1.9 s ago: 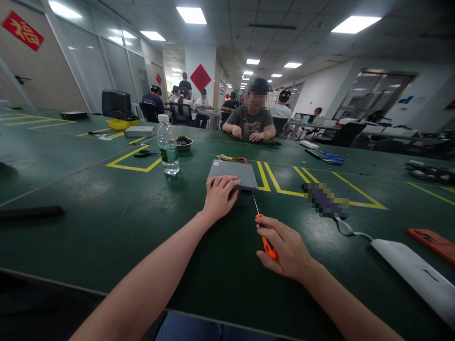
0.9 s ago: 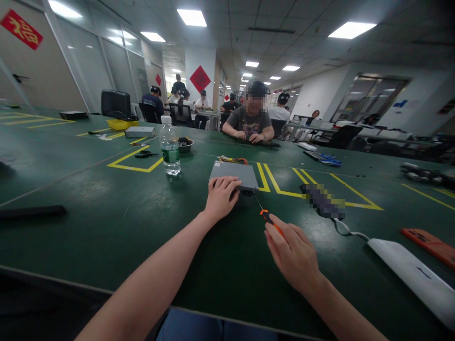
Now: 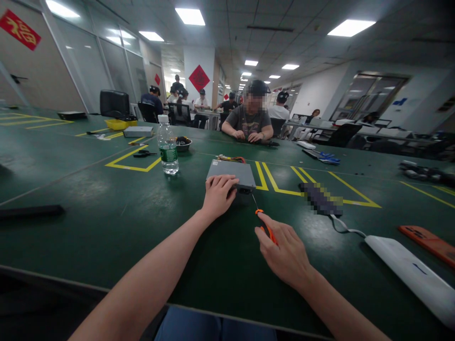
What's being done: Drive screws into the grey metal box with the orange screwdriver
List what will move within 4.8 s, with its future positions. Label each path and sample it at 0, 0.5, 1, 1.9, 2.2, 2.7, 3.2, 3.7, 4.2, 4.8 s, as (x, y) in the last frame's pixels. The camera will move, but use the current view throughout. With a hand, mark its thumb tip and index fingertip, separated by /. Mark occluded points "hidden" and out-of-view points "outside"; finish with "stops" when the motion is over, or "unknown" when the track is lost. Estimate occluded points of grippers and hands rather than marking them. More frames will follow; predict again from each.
right hand: (264, 236)/(255, 231) (262, 235)/(257, 228) (259, 243)/(252, 233) (262, 239)/(263, 228) (263, 235)/(258, 230) (268, 233)/(261, 228) stops

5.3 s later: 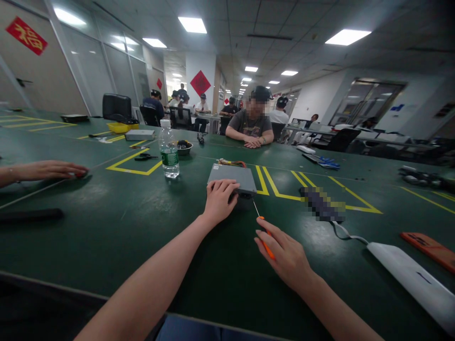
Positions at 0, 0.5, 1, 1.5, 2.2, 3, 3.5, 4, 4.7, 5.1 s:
orange and black screwdriver: (263, 229) (266, 226) (252, 223) (253, 221) (256, 217) (244, 225) stops
right hand: (261, 240)/(257, 236) (264, 234)/(260, 228) (249, 235)/(248, 235) (253, 232)/(250, 232) (255, 229)/(252, 228) (239, 250)/(237, 231) (236, 255)/(237, 237) (237, 254)/(234, 239) (243, 255)/(239, 239) (245, 256)/(232, 238)

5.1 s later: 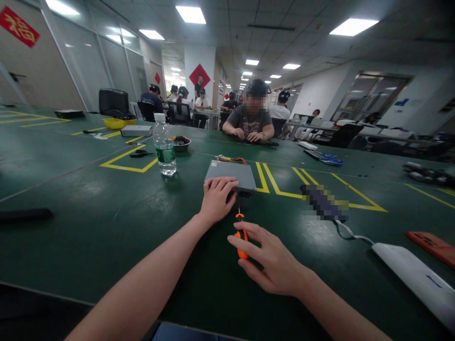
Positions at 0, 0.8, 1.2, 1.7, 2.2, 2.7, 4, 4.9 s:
right hand: (244, 260)/(230, 241) (241, 259)/(236, 240) (239, 262)/(229, 240) (239, 262)/(229, 239) (238, 263)/(228, 240) (238, 263)/(230, 240) (237, 260)/(233, 239) (245, 246)/(241, 233)

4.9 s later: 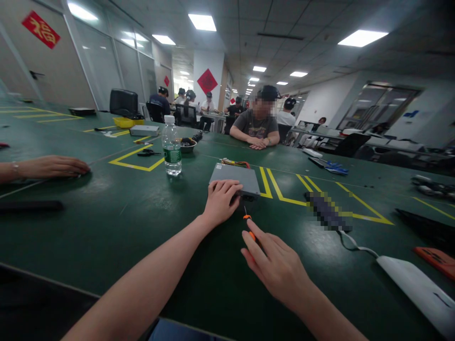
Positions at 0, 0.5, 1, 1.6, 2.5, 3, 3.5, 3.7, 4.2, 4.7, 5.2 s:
right hand: (248, 249)/(244, 236) (252, 239)/(254, 231) (245, 229)/(247, 239) (248, 223)/(247, 233) (240, 228)/(243, 234) (242, 227)/(243, 234) (240, 230)/(241, 234) (243, 229)/(239, 232) (243, 227)/(240, 231) (244, 228)/(238, 232) (243, 227)/(236, 231)

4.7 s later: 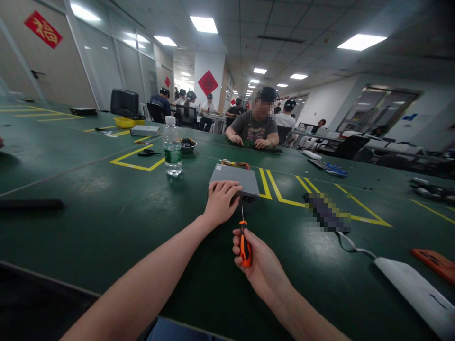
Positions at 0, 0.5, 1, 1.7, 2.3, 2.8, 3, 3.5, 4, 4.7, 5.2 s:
orange and black screwdriver: (244, 233) (242, 232) (243, 233) (245, 232) (233, 228) (240, 229) (239, 231) (245, 232) stops
right hand: (243, 229)/(238, 232) (242, 227)/(236, 232) (240, 229)/(238, 231) (238, 243)/(231, 237) (222, 260)/(222, 245) (239, 257)/(231, 242) (240, 262)/(231, 246) (249, 263)/(237, 249) (242, 263)/(237, 243) (241, 263)/(235, 243) (242, 261)/(238, 240)

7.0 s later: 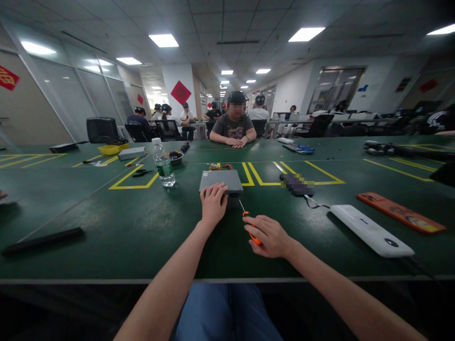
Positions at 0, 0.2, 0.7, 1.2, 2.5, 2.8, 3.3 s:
right hand: (252, 240)/(245, 231) (252, 239)/(246, 230) (253, 237)/(247, 229) (252, 237)/(247, 229) (251, 227)/(251, 221) (252, 228)/(253, 219) (253, 228)/(248, 221)

